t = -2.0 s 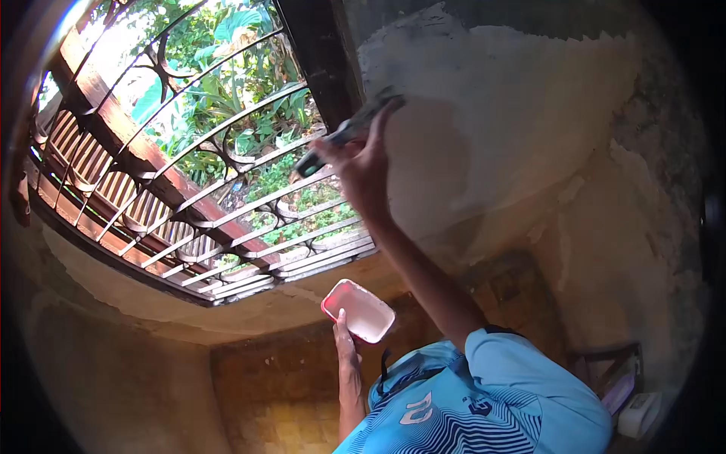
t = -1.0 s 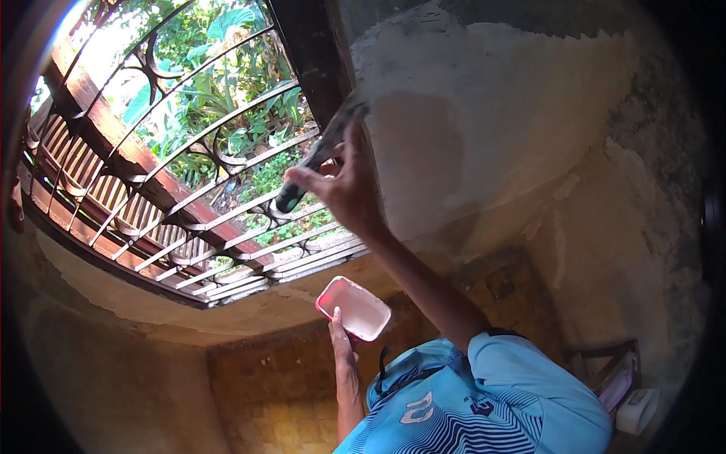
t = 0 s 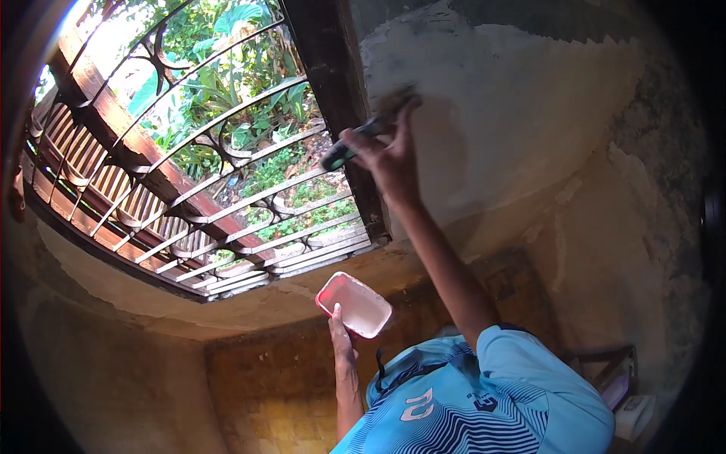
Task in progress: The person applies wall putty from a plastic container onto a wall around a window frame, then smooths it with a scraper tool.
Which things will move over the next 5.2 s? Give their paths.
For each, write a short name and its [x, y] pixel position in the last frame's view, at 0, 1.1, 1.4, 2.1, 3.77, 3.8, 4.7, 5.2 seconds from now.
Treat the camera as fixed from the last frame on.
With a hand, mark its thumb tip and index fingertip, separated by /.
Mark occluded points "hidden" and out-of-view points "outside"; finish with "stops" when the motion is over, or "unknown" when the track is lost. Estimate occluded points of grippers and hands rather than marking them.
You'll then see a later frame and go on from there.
red plastic putty container: [355, 304] [347, 285] [367, 271] [421, 259] [422, 264] [423, 264] [434, 258] [438, 254]
putty knife with green and black handle: [370, 129] [399, 260] [424, 292] [472, 270] [447, 266] [444, 261] [485, 283] [510, 272]
left hand: [335, 307]/[345, 300] [326, 288]/[332, 279] [346, 272]/[354, 271] [404, 264]/[407, 255] [405, 260]/[407, 263] [405, 260]/[407, 264] [420, 251]/[419, 262] [422, 248]/[433, 254]
right hand: [348, 135]/[405, 107] [411, 278]/[382, 243] [442, 303]/[421, 290] [483, 273]/[467, 259] [461, 274]/[456, 268] [459, 270]/[455, 263] [494, 293]/[491, 285] [527, 284]/[516, 269]

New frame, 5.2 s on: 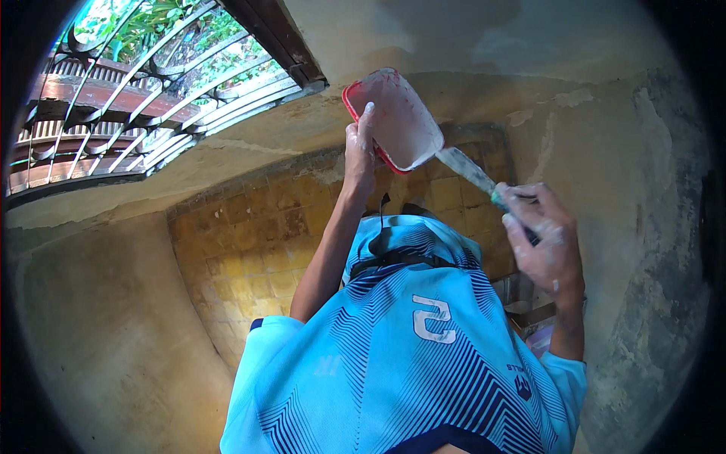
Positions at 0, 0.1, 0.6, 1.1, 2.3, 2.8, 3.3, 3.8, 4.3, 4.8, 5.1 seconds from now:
red plastic putty container: [394, 120] [395, 121] [424, 128] [476, 170] [510, 285] [535, 298] [538, 293] [538, 294] [536, 298] [538, 305] [542, 308]
putty knife with green and black handle: [492, 191] [502, 184] [497, 214] [542, 219] [534, 342] [533, 361] [533, 339] [531, 337] [525, 333] [526, 331] [539, 347]
left hand: [367, 108]/[388, 118] [370, 109]/[389, 116] [403, 115]/[410, 116] [464, 153]/[462, 147] [521, 271]/[516, 270] [548, 288]/[541, 281] [551, 285]/[541, 276] [553, 286]/[541, 276] [552, 292]/[540, 279] [551, 300]/[541, 288] [552, 302]/[544, 293]
right hand: [511, 221]/[503, 191] [518, 208]/[513, 173] [518, 225]/[498, 216] [546, 246]/[555, 224] [523, 353]/[535, 349] [535, 367]/[535, 364] [535, 338]/[535, 339] [536, 342]/[533, 340] [529, 335]/[525, 332] [530, 339]/[526, 335] [541, 359]/[538, 354]

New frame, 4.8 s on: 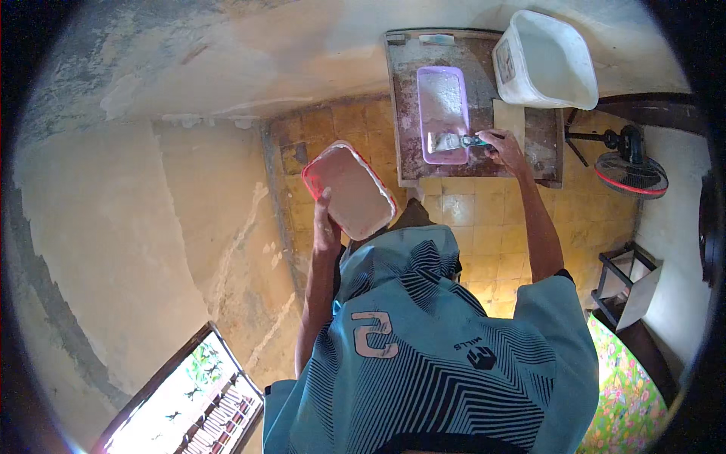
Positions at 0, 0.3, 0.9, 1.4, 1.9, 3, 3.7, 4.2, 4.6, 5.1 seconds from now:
red plastic putty container: [349, 191] [372, 166] [365, 149] [284, 208] [226, 297] [225, 376] [219, 383] [218, 380] stops
putty knife with green and black handle: [465, 141] [488, 130] [437, 165] [290, 252] [213, 329] [209, 397] [206, 406] [213, 404] stops
left hand: [322, 190]/[336, 177] [345, 166]/[359, 155] [345, 158]/[343, 145] [261, 226]/[272, 203] [216, 312]/[226, 293] [223, 388]/[229, 373] [220, 396]/[224, 380] [217, 393]/[224, 377] [216, 393]/[223, 373] [218, 390]/[222, 371]
right hand: [481, 136]/[477, 138] [510, 128]/[505, 130] [461, 172]/[457, 159] [315, 258]/[293, 249] [226, 332]/[216, 333] [213, 395]/[209, 400] [208, 406]/[206, 408] [211, 402]/[211, 405] [215, 399]/[214, 402] [222, 400]/[217, 403]

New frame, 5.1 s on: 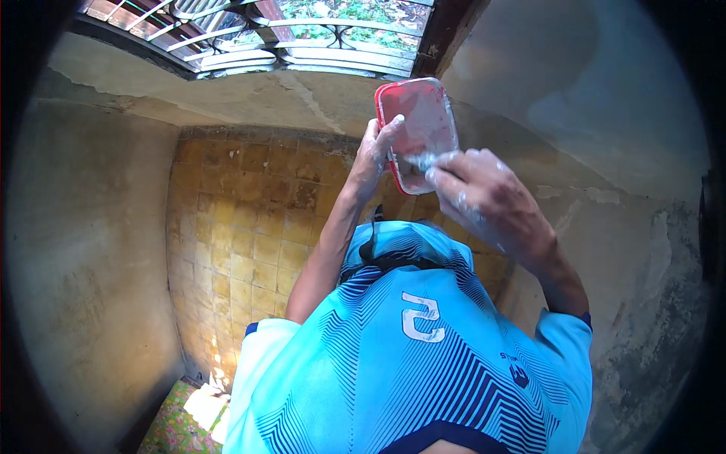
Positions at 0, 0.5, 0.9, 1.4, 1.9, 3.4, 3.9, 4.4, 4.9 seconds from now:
putty knife with green and black handle: [429, 162] [431, 172] [437, 133] [437, 158] [442, 146] [436, 138] [437, 134] [444, 130] [449, 155]
left hand: [394, 120]/[400, 121] [386, 122]/[384, 112] [400, 121]/[387, 117] [392, 122]/[387, 118] [397, 122]/[390, 121] [407, 124]/[398, 128] [408, 124]/[394, 126] [410, 126]/[395, 126] [401, 123]/[383, 124]
right hand: [448, 193]/[440, 172] [446, 187]/[446, 169] [454, 161]/[453, 145] [449, 175]/[450, 161] [454, 169]/[458, 159] [453, 163]/[452, 153] [454, 159]/[453, 150] [457, 158]/[457, 148] [462, 171]/[462, 156]

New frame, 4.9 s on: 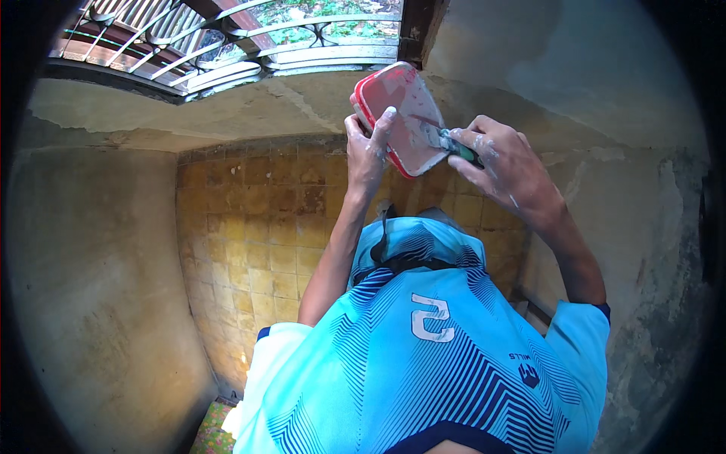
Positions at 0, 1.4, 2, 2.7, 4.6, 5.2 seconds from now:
putty knife with green and black handle: [445, 138] [424, 158] [444, 150] [472, 173] [461, 138] [476, 147]
left hand: [389, 112]/[373, 117] [386, 112]/[380, 120] [379, 109]/[374, 119] [367, 112]/[382, 117] [379, 99]/[395, 106] [390, 98]/[409, 112]
right hand: [461, 153]/[459, 137] [452, 173]/[444, 164] [462, 166]/[463, 143] [493, 190]/[495, 172] [489, 165]/[468, 147] [500, 181]/[492, 164]

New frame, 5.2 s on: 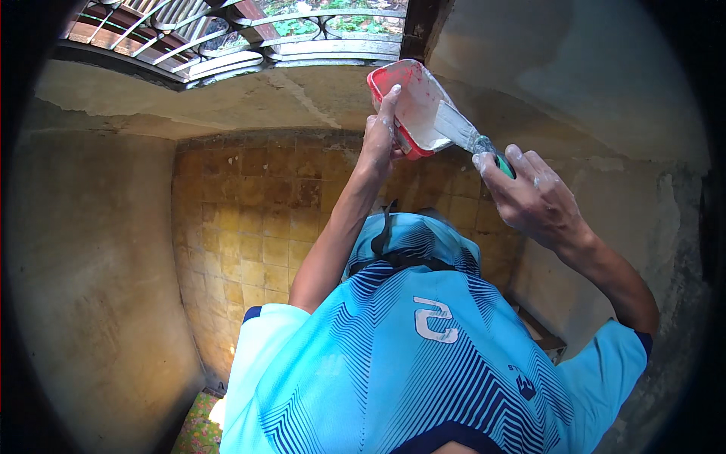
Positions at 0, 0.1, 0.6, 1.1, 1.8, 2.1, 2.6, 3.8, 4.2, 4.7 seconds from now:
red plastic putty container: [413, 108] [408, 108] [403, 103] [406, 110] [406, 103] [398, 106] [410, 110] [417, 117] [416, 114] [422, 116]
putty knife with green and black handle: [479, 143] [486, 144] [458, 148] [478, 174] [465, 157] [480, 181] [495, 148] [495, 143] [487, 143] [505, 134]
left hand: [394, 90]/[412, 107] [387, 91]/[406, 106] [377, 87]/[401, 105] [381, 96]/[398, 107] [383, 93]/[397, 100] [374, 96]/[388, 102] [383, 93]/[407, 105] [392, 103]/[407, 108] stops
right hand: [501, 179]/[494, 161] [511, 182]/[503, 165] [485, 183]/[468, 157] [500, 206]/[489, 184] [483, 185]/[480, 160] [496, 210]/[491, 188] [512, 191]/[509, 156] [503, 179]/[502, 151] [499, 178]/[498, 152] [512, 171]/[513, 144]

